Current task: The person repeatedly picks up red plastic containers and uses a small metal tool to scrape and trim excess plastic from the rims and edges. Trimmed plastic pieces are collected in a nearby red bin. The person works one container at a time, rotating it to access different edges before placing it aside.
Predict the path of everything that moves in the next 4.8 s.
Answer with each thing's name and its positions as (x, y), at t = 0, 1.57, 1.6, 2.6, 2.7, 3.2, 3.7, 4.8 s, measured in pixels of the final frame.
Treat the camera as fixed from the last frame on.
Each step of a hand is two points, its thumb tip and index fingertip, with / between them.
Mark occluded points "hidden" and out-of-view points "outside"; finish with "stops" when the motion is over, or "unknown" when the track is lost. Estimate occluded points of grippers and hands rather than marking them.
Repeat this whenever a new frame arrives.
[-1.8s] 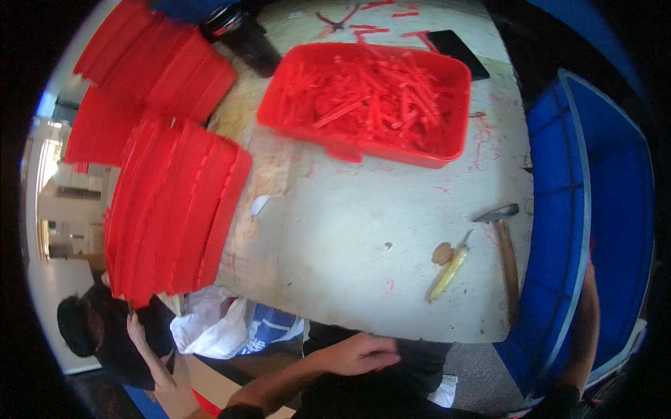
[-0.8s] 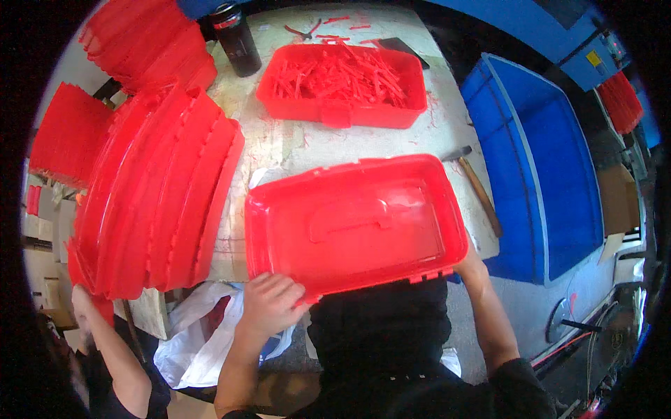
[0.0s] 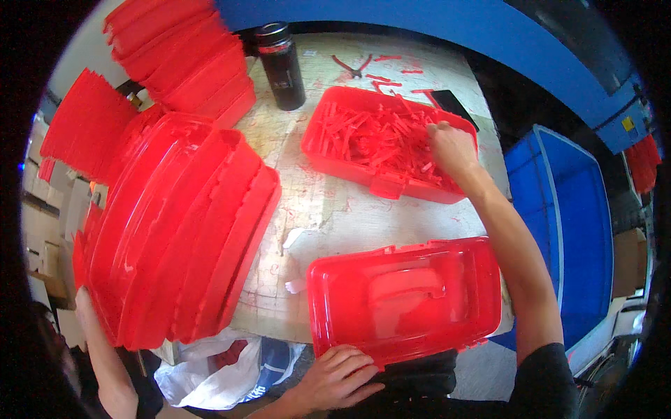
red plastic container lid: (404, 301) (401, 331) (402, 333) (400, 341) (399, 340) (398, 342) (402, 341) (399, 335)
small red plastic strip: hidden (466, 288) (463, 287) (388, 265) (390, 266) (389, 268) (393, 263) (401, 249)
left hand: (379, 381)/(374, 368) (333, 351)/(314, 336) (330, 324)/(316, 309) (384, 275)/(373, 265) (385, 273)/(374, 264) (378, 271)/(367, 265) (380, 267)/(369, 262) (386, 256)/(377, 250)
right hand: (433, 140)/(436, 135) (479, 301)/(475, 295) (473, 298)/(469, 291) (409, 278)/(408, 268) (409, 277)/(409, 269) (397, 274)/(396, 286) (405, 276)/(408, 272) (405, 260)/(410, 259)

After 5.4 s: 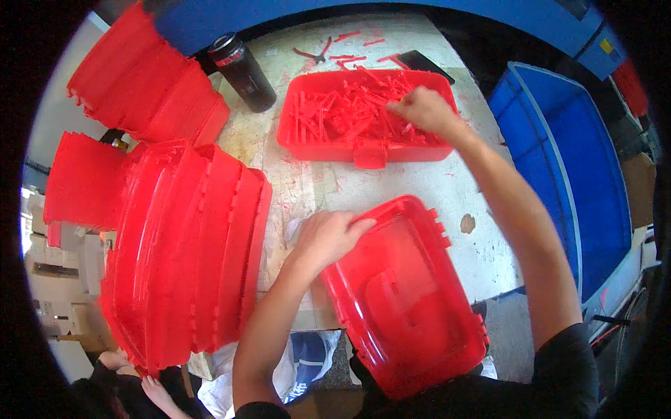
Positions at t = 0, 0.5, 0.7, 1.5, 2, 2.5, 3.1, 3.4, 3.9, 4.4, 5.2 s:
red plastic container lid: (404, 299) (415, 270) (406, 266) (415, 260) (408, 308) (415, 315) (415, 312) (414, 310) stops
small red plastic strips: hidden (428, 171) (449, 238) (544, 247) (456, 244) (414, 230) hidden hidden hidden hidden hidden
left hand: (368, 223)/(350, 226) (333, 282)/(316, 254) (442, 269)/(433, 231) (471, 220)/(479, 211) (400, 226)/(402, 211) (411, 242)/(396, 231) (409, 237)/(391, 232) (409, 236)/(393, 232) (410, 232)/(398, 222) (407, 230)/(397, 224) (409, 226)/(399, 224)
right hand: (389, 114)/(407, 118) (445, 141)/(434, 146) (453, 239)/(445, 243) (545, 263)/(539, 237) (469, 251)/(465, 242) (435, 239)/(437, 236) (433, 236)/(442, 235) (432, 235)/(440, 235) (440, 231)/(444, 229) (433, 224)/(437, 221) (436, 227)/(438, 230)

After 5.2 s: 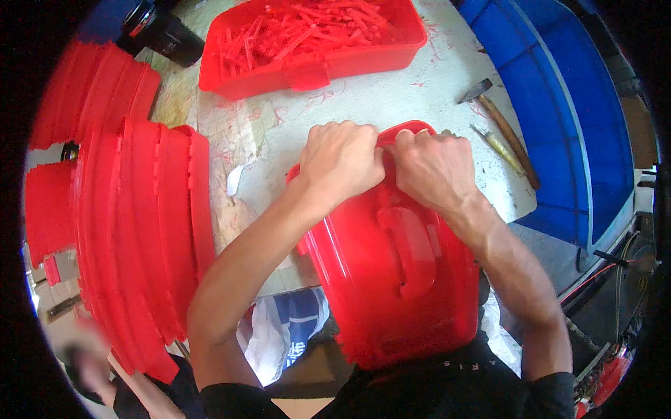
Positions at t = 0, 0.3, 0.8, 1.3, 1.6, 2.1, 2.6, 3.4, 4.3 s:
left hand: (371, 152)/(360, 151) (369, 150)/(358, 148) (367, 151)/(358, 143) (366, 156)/(351, 152) (365, 154)/(352, 151) (363, 149)/(353, 146) (373, 156)/(366, 144) (366, 151)/(358, 143) (364, 144)/(359, 135)
right hand: (407, 149)/(411, 153) (395, 147)/(400, 146) (402, 152)/(408, 148) (402, 147)/(407, 145) (396, 149)/(404, 146) (393, 153)/(399, 153) (405, 155)/(412, 155) (400, 151)/(406, 149) (391, 142)/(396, 140)

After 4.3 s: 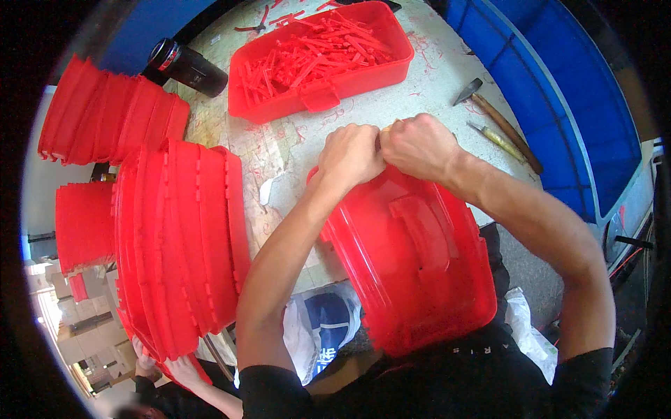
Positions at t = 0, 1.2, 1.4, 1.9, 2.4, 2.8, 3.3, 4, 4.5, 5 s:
red plastic container lid: (407, 243) (407, 243) (406, 241) (406, 246) (408, 246) (410, 245) (413, 243) (410, 244) (407, 245) (393, 242)
left hand: (375, 152)/(371, 145) (380, 160)/(368, 156) (382, 161)/(369, 154) (381, 162)/(370, 153) (383, 161)/(372, 157) (387, 160)/(374, 156) (383, 154)/(374, 150) (376, 157)/(376, 148) (381, 159)/(370, 149) (299, 304)/(286, 288)
right hand: (397, 148)/(401, 145) (401, 159)/(418, 163) (401, 160)/(417, 163) (406, 157)/(414, 156) (411, 157)/(417, 157) (415, 152)/(421, 152) (409, 147)/(416, 145) (408, 151)/(413, 150) (405, 149)/(420, 145) (450, 149)/(462, 151)

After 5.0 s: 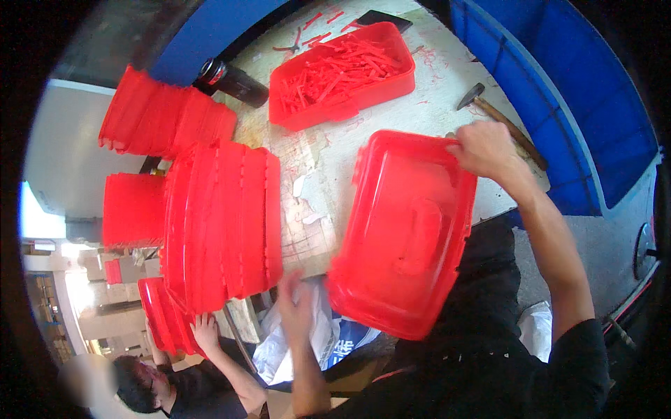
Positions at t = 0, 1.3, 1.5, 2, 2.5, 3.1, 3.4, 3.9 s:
red plastic container lid: (404, 233) (374, 189) (373, 192) (375, 180) (379, 167) (406, 185) (424, 157) (461, 148)
wooden-handled hammer: (501, 119) (501, 119) (501, 119) hidden hidden hidden hidden (490, 262)
small red plastic strips: hidden (438, 248) (437, 246) (434, 245) (435, 270) (432, 280) (438, 272) (449, 269)
left hand: (316, 280)/(307, 267) (384, 271)/(338, 248) (388, 268)/(361, 251) (414, 247)/(431, 240) (423, 239)/(432, 242) (423, 245)/(426, 241) (433, 240)/(434, 237) (440, 237)/(444, 234)
right hand: (453, 149)/(466, 151) (442, 253)/(438, 266) (440, 251)/(434, 265) (435, 251)/(433, 264) (487, 261)/(489, 261) (496, 132)/(508, 119) (499, 125)/(496, 117) (503, 289)/(506, 267)

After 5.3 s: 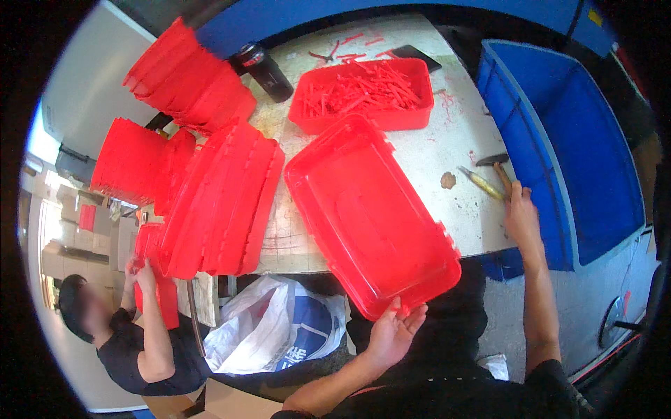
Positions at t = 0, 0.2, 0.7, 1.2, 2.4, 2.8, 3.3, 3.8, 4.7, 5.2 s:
red plastic container lid: (370, 215) (377, 218) (373, 209) (371, 237) (375, 238) (366, 243) (367, 248) (367, 237) (371, 247) (373, 248)
yellow-handled trimming knife: (481, 183) (481, 183) (506, 189) (447, 229) (462, 295) (462, 209) (473, 255) (457, 219) (452, 255) (453, 249)
left hand: (396, 300)/(413, 296) (416, 338)/(434, 326) (459, 182)/(443, 174) (424, 193)/(419, 179) (430, 187)/(419, 179) (436, 183)/(424, 179) (438, 179)/(429, 174) (409, 168)/(394, 163) (407, 204)/(391, 192) (410, 199)/(390, 195)
right hand: (511, 205)/(515, 186) (510, 191)/(510, 174) (501, 202)/(502, 196) (452, 230)/(446, 239) (470, 290)/(467, 290) (466, 213)/(470, 216) (480, 258)/(480, 261) (463, 228)/(468, 221) (455, 255)/(448, 269) (455, 250)/(450, 264)

